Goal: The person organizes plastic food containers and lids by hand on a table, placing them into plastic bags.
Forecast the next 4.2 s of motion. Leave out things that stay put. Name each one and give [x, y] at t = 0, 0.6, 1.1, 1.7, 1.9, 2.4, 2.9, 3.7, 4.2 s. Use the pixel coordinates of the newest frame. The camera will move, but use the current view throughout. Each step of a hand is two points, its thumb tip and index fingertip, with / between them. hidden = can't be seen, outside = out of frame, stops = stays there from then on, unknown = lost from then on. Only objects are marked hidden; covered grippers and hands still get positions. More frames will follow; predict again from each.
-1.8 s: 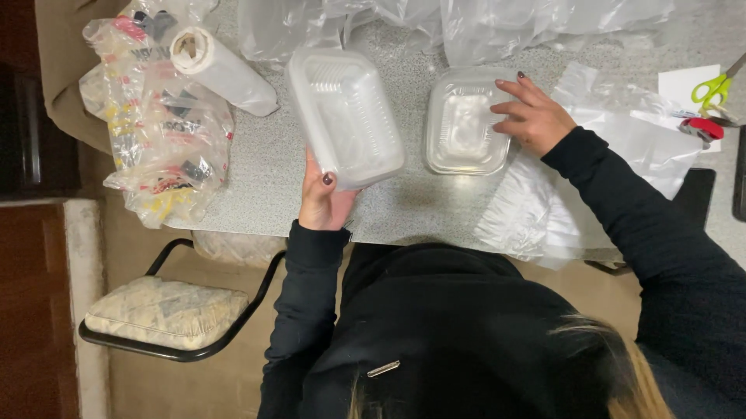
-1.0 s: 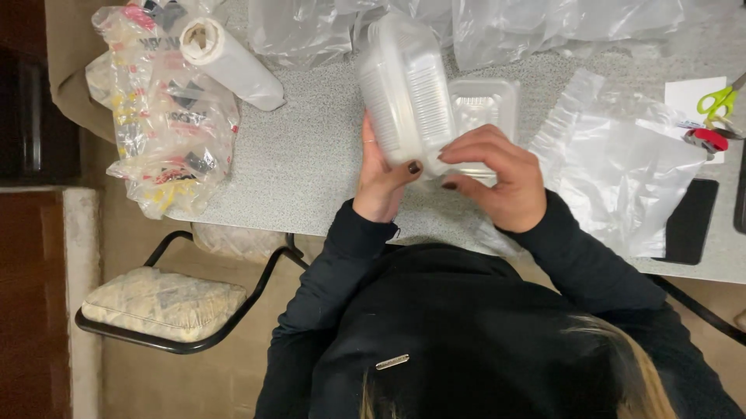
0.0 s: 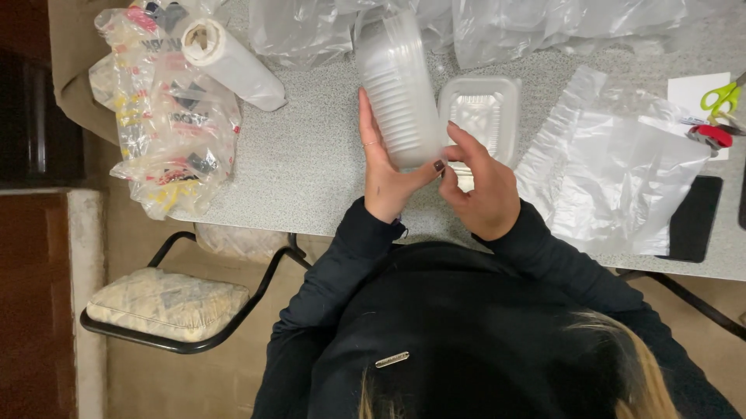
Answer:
stack of clear plastic containers: [399, 93] [404, 96] [399, 96] [351, 109] [359, 111] [380, 111] [397, 114] [412, 91] [408, 94]
clear plastic container: hidden hidden [473, 97] [483, 108] [479, 124] [473, 125] [475, 125] stops
left hand: [439, 164]/[363, 91] [444, 169]/[364, 94] [432, 175]/[358, 92] [334, 163]/[331, 113] [338, 165]/[339, 116] [356, 167]/[356, 115] [371, 172]/[368, 116] [432, 169]/[380, 88] [434, 174]/[376, 90]
right hand: [448, 171]/[455, 126] [455, 170]/[471, 127] [478, 145]/[475, 110] [544, 99]/[522, 99] [524, 120]/[514, 116] [492, 132]/[476, 122] [467, 163]/[449, 134] [445, 188]/[449, 163] [450, 185]/[447, 168]

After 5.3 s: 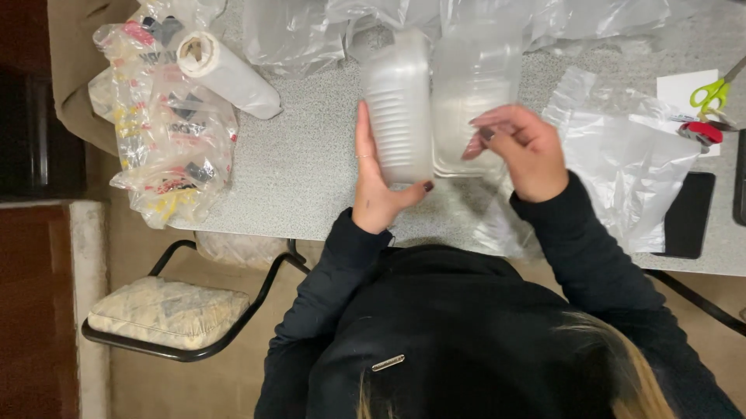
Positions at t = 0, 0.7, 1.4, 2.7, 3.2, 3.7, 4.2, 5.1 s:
stack of clear plastic containers: [396, 107] [354, 114] [404, 106] [400, 104] [398, 109] [341, 119] [352, 123] [400, 99]
clear plastic container: [478, 84] [469, 128] [468, 125] [468, 125] hidden hidden hidden hidden
clear plastic container: hidden hidden hidden hidden [448, 105] [482, 87] [467, 130] [468, 126]
left hand: [426, 187]/[359, 103] [369, 182]/[326, 114] [425, 179]/[375, 99] [439, 174]/[362, 102] [432, 179]/[359, 103] [376, 178]/[309, 111] [383, 183]/[320, 115] [425, 168]/[373, 97]
right hand: [488, 136]/[478, 123] [511, 123]/[498, 119] [449, 183]/[442, 151] [453, 177]/[455, 139] [478, 169]/[482, 111] [525, 112]/[510, 113] [509, 135]/[498, 130] [437, 187]/[436, 164]

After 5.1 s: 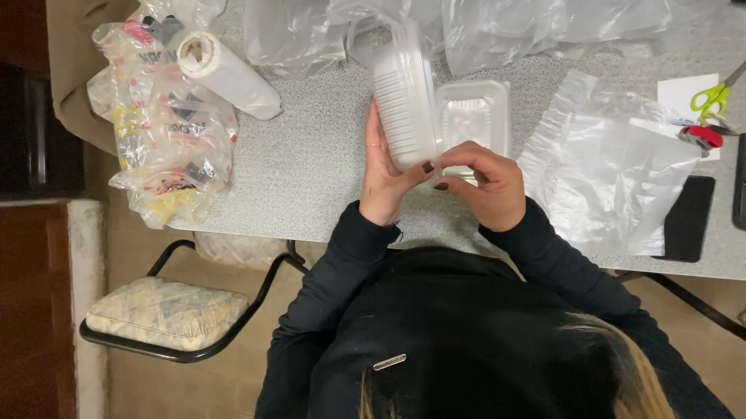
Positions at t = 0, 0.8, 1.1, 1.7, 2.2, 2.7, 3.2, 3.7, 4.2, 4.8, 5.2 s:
stack of clear plastic containers: [404, 99] [401, 102] [405, 105] [403, 107] [367, 108] [373, 114] [410, 102] [416, 101] [428, 110] [459, 129] [368, 108]
clear plastic container: hidden hidden hidden [451, 105] [484, 93] [470, 131] [477, 124] [477, 124] [477, 124] hidden hidden
clear plastic container: hidden hidden hidden hidden hidden hidden hidden hidden hidden [510, 121] [482, 116]
left hand: [429, 168]/[377, 96] [434, 168]/[369, 101] [442, 171]/[373, 100] [433, 174]/[366, 101] [377, 171]/[340, 107] [373, 175]/[348, 117] [423, 165]/[386, 102] [439, 167]/[385, 97] [451, 173]/[393, 105] [467, 193]/[422, 111] [375, 171]/[339, 108]
right hand: [440, 187]/[440, 164] [443, 176]/[446, 140] [448, 174]/[463, 137] [473, 163]/[476, 112] [524, 115]/[510, 113] [510, 136]/[497, 134] [463, 165]/[454, 146] [452, 183]/[447, 164] [459, 179]/[467, 141] [496, 163]/[495, 136] [541, 124]/[515, 126]

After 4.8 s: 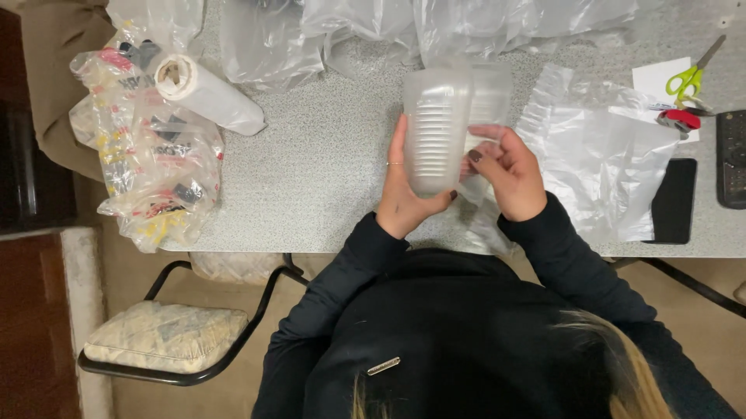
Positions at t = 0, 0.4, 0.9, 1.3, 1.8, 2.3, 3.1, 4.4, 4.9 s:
stack of clear plastic containers: [436, 128] [345, 114] [365, 121] [392, 106] [395, 102] [392, 107] [402, 116] [363, 115] [388, 100]
clear plastic container: [486, 116] [460, 114] [453, 128] [454, 124] [454, 124] [454, 124] hidden hidden hidden
clear plastic container: hidden hidden hidden hidden hidden hidden [440, 107] [450, 125] [451, 126]
left hand: [450, 191]/[399, 114] [357, 176]/[317, 117] [370, 182]/[338, 121] [406, 167]/[365, 103] [419, 170]/[369, 99] [427, 171]/[358, 104] [426, 184]/[363, 109] [369, 181]/[342, 117] [410, 165]/[359, 95]
right hand: [477, 159]/[473, 133] [518, 117]/[493, 121] [493, 135]/[472, 131] [447, 161]/[439, 147] [432, 189]/[430, 168] [436, 177]/[445, 134] [450, 164]/[444, 133] [486, 130]/[471, 131] [423, 190]/[426, 161]

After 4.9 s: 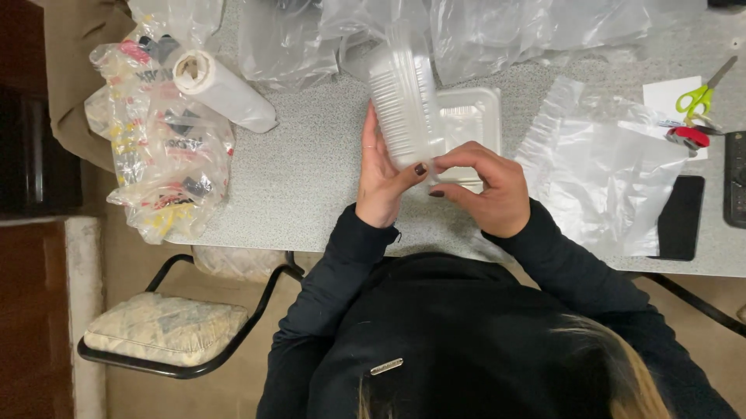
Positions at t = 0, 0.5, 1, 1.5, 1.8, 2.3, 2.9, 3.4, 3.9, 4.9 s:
stack of clear plastic containers: [404, 102] [402, 102] [402, 104] [399, 109] [408, 123] [339, 120] [376, 114] [396, 97] [392, 101] [344, 128]
clear plastic container: hidden hidden hidden [430, 109] [470, 111] [464, 133] [461, 136] [462, 129] [462, 129] hidden
left hand: [424, 168]/[376, 97] [430, 170]/[373, 101] [438, 175]/[370, 103] [430, 180]/[363, 104] [426, 194]/[369, 107] [343, 183]/[317, 126] [380, 176]/[352, 113] [420, 169]/[367, 96] [427, 170]/[366, 98] [322, 186]/[326, 126]
right hand: [436, 193]/[440, 164] [444, 180]/[438, 156] [445, 177]/[442, 153] [465, 172]/[464, 135] [476, 148]/[464, 134] [514, 138]/[495, 135] [495, 133]/[471, 118] [431, 186]/[431, 160] [438, 176]/[432, 149] [537, 89]/[527, 91]

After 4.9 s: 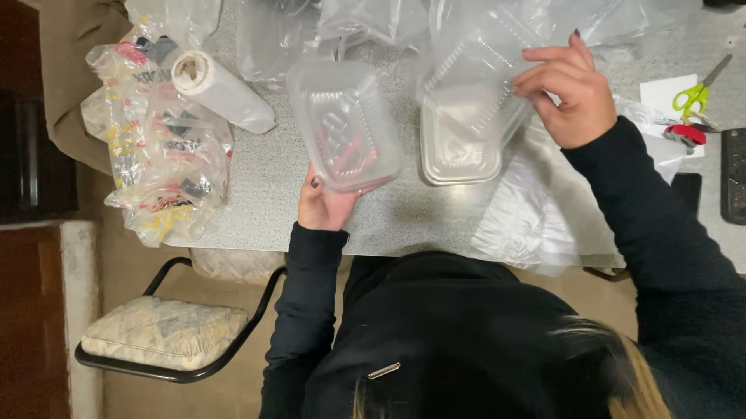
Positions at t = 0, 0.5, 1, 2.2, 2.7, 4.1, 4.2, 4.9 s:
stack of clear plastic containers: [344, 126] [351, 144] [384, 149] [277, 171] [288, 167] stops
clear plastic container: [480, 76] [465, 132] [471, 123] stops
translucent plastic bag: [554, 198] [554, 198] [554, 198] [554, 198] [554, 198] [637, 168] [624, 170] [595, 104]
left hand: [322, 184]/[326, 124] [309, 191]/[336, 142] [335, 195]/[366, 145] [262, 183]/[231, 171] [423, 141]/[420, 131] [419, 158]/[419, 143] [421, 162]/[422, 147] [458, 98]/[502, 85]
right hand: [538, 87]/[528, 89] [502, 123]/[492, 126] [460, 138]/[453, 119] [476, 207]/[470, 199] [520, 135]/[515, 140] [587, 193]/[616, 190] [594, 192]/[601, 196] [563, 201]/[565, 193]

